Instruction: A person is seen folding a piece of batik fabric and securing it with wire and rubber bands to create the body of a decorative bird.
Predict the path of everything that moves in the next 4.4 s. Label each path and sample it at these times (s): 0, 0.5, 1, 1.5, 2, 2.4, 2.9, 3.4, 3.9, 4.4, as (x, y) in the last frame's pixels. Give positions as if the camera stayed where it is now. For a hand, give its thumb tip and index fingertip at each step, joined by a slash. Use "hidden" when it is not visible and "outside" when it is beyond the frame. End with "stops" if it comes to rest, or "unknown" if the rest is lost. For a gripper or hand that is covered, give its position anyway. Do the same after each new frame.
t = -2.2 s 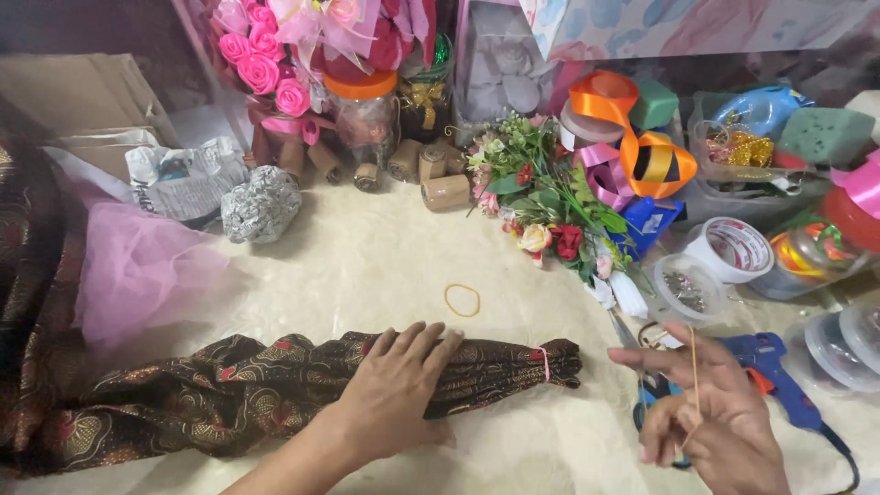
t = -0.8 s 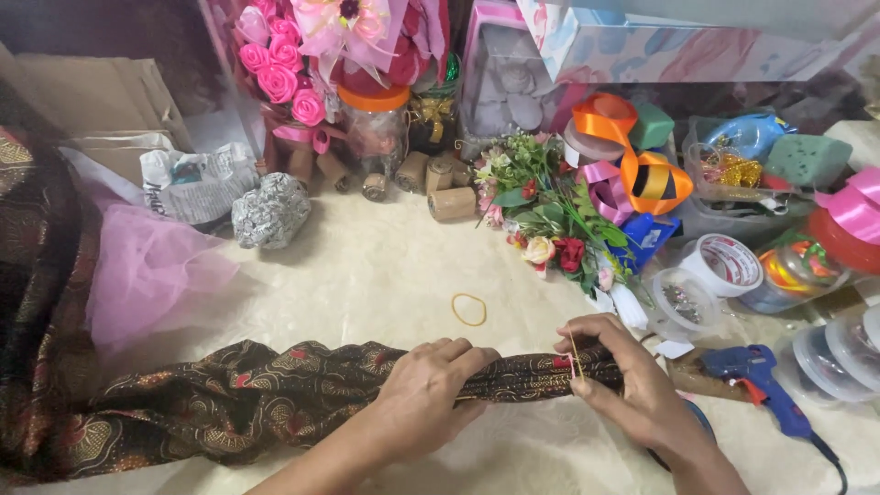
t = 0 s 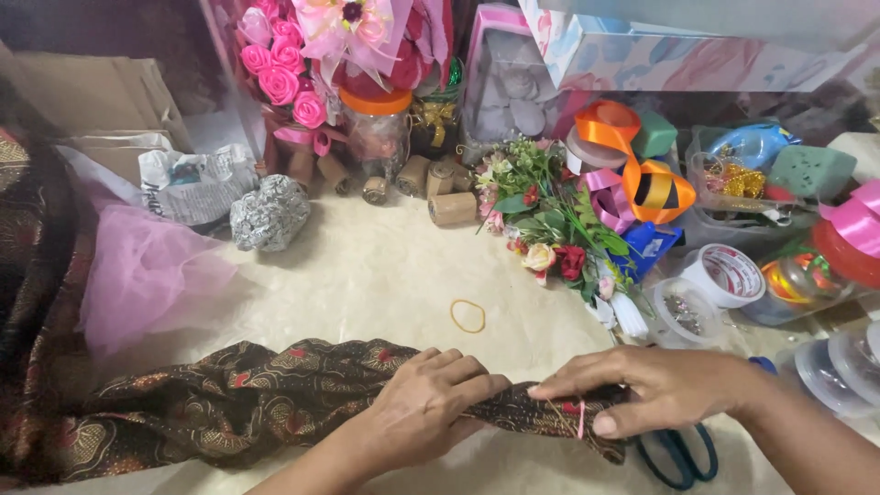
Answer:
brown patterned batik fabric: (261, 399) (260, 400) (228, 407) (254, 402) (256, 396) (254, 396) (247, 399) (248, 399) (287, 401) (276, 396)
yellow rubber band: (561, 415) (484, 345) (441, 373) (469, 362) (482, 399) (507, 407) (465, 354) (507, 380) (551, 386) (536, 388)
left hand: (489, 422)/(506, 381) (479, 368)/(467, 335) (433, 310)/(421, 280) (469, 383)/(473, 337) (474, 403)/(493, 369) (471, 401)/(484, 389) (468, 374)/(450, 344) (436, 410)/(445, 362) (287, 383)/(309, 367) (236, 430)/(251, 372)
right hand: (591, 421)/(532, 396) (536, 360)/(502, 358) (486, 460)/(494, 470) (580, 388)/(580, 352) (640, 412)/(585, 339) (496, 435)/(487, 374) (460, 489)/(469, 429) (545, 399)/(532, 371) (578, 408)/(567, 376) (563, 406)/(556, 379)

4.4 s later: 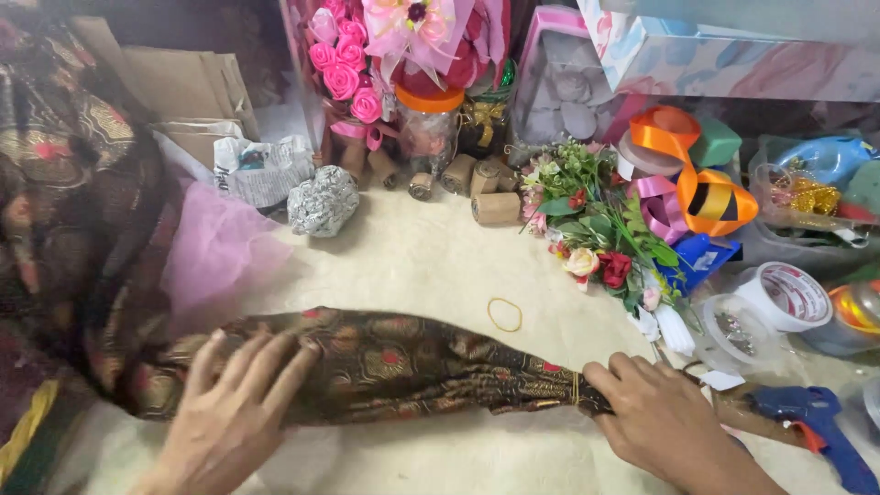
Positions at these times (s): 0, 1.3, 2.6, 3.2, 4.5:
brown patterned batik fabric: (323, 368) (283, 396) (279, 392) (281, 394) (275, 404)
yellow rubber band: (575, 389) (567, 394) (561, 425) (562, 424) hidden
left hand: (287, 395)/(304, 343) (477, 392)/(470, 377) (477, 432)/(463, 395) (455, 396)/(459, 402) (459, 408)/(468, 391)
right hand: (600, 413)/(594, 385) (587, 418)/(583, 387) (510, 329)/(517, 320) (515, 296)/(521, 303) (497, 441)/(515, 409)

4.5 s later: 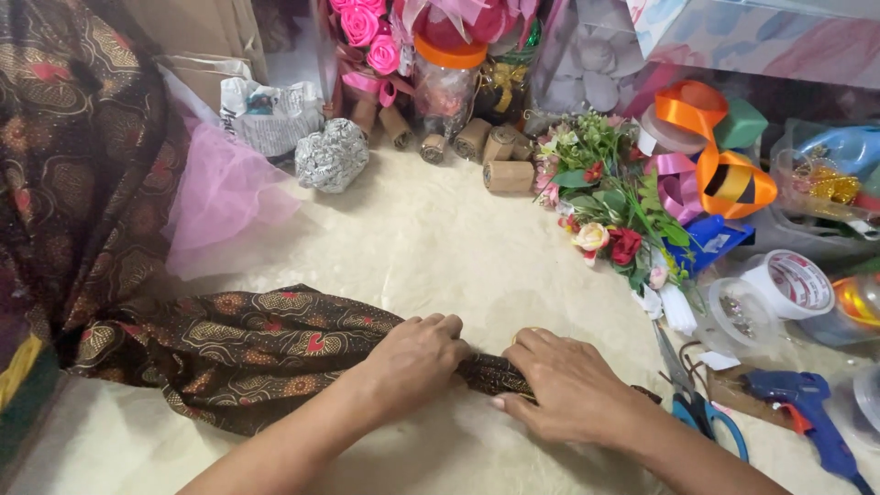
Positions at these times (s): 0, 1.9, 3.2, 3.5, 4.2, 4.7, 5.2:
brown patterned batik fabric: (275, 355) (263, 383) (266, 381) (276, 387) (291, 365) (313, 332) (327, 321)
yellow rubber band: hidden (580, 443) hidden hidden (565, 410) (565, 416) (552, 411)
right hand: (495, 405)/(515, 375) (462, 362)/(454, 366) (476, 421)/(463, 397) (486, 411)/(464, 393) (583, 339)/(559, 320) outside/(849, 191) (862, 193)/(857, 160)

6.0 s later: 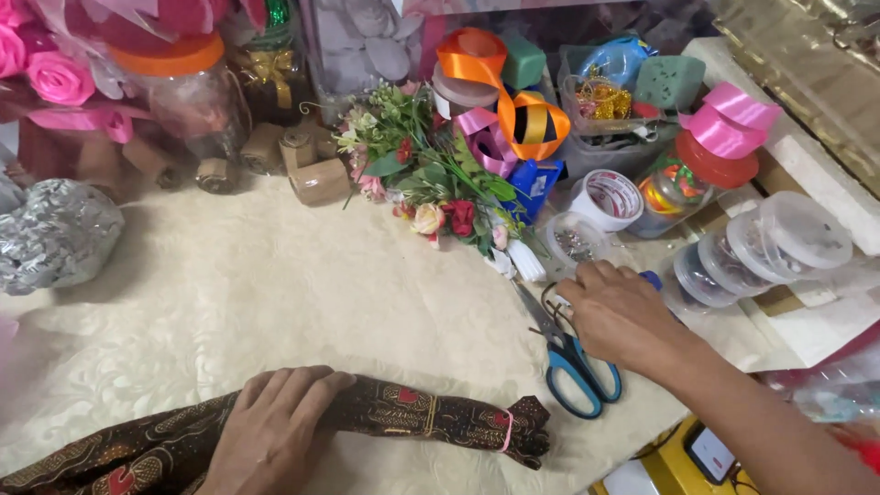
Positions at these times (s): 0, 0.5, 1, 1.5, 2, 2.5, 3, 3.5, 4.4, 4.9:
brown patterned batik fabric: (117, 465) (119, 466) outside outside outside outside outside outside outside outside
yellow rubber band: (430, 415) (431, 415) (433, 415) (429, 421) (429, 421) (429, 421) (426, 437) stops
thin brown wire: (553, 308) (556, 303) (460, 252) (309, 372) (345, 381) (326, 421) (354, 339) (355, 350) (314, 377) hidden
left hand: (319, 425)/(348, 378) (316, 418)/(348, 377) (329, 424)/(349, 370) (305, 402)/(328, 386) (340, 436)/(366, 451) (325, 452)/(347, 453) (328, 469)/(348, 461) (324, 464)/(337, 441) (326, 449)/(336, 433) (316, 428)/(323, 424)
right hand: (583, 312)/(573, 302) (590, 293)/(568, 278) (486, 236)/(484, 236) (293, 363)/(308, 371) (345, 332)/(351, 340) (315, 388)/(324, 394) (367, 246)/(359, 256) (325, 280)/(323, 284) (325, 370)/(313, 387) (318, 377)/(324, 395)

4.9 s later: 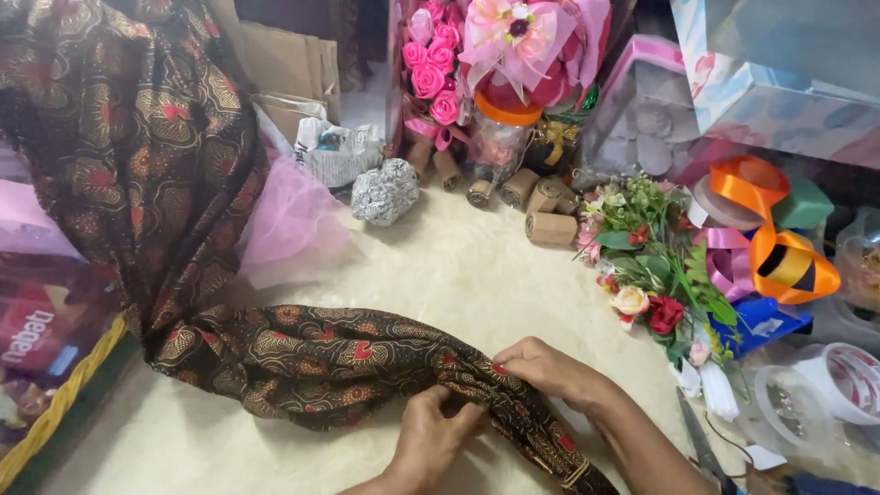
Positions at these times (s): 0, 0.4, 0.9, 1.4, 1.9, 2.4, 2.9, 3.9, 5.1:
thin brown wire: hidden hidden hidden hidden (467, 448) (479, 414) (491, 383) hidden (491, 413)
left hand: (480, 405)/(482, 406) (460, 419)/(474, 424) (460, 411)/(463, 424) (454, 430)/(453, 430) (459, 459)/(459, 447) (488, 415)/(485, 416) (471, 403)/(470, 404) (473, 420)/(475, 423) (480, 432)/(466, 424)
right hand: (498, 370)/(492, 385) (491, 375)/(514, 390) (487, 371)/(514, 389) (479, 379)/(491, 389) (482, 385)/(493, 389) (482, 400)/(489, 403) (494, 359)/(486, 358) (489, 460)/(490, 445) (498, 427)/(490, 403)

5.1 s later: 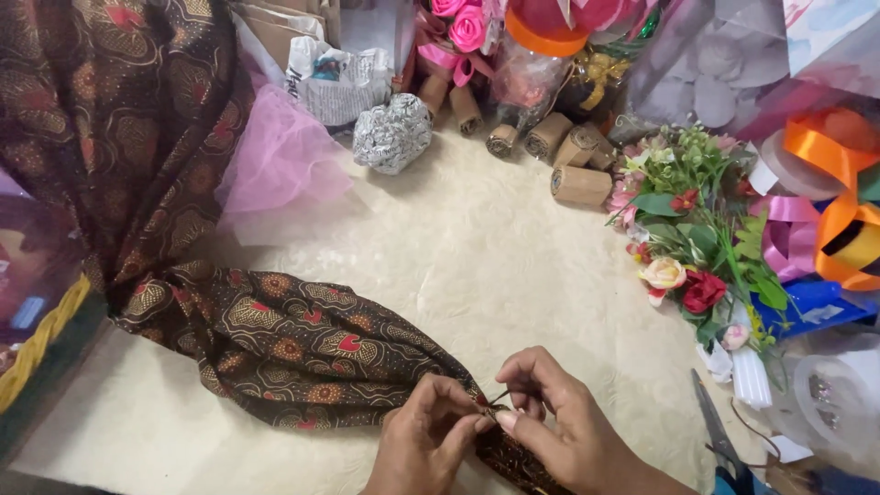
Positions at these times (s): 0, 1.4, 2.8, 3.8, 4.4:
brown patterned batik fabric: (305, 351) (307, 346) (301, 350) (317, 352) (328, 353)
thin brown wire: (499, 397) (447, 379) (482, 438) (522, 413) hidden
left hand: (486, 417)/(470, 408) (468, 414)/(478, 420) (454, 457)/(455, 452) (493, 430)/(504, 427) (517, 421)/(525, 402)
right hand: (506, 414)/(498, 387) (492, 412)/(478, 416) (486, 400)/(484, 410) (552, 380)/(543, 393) (540, 391)/(535, 397)

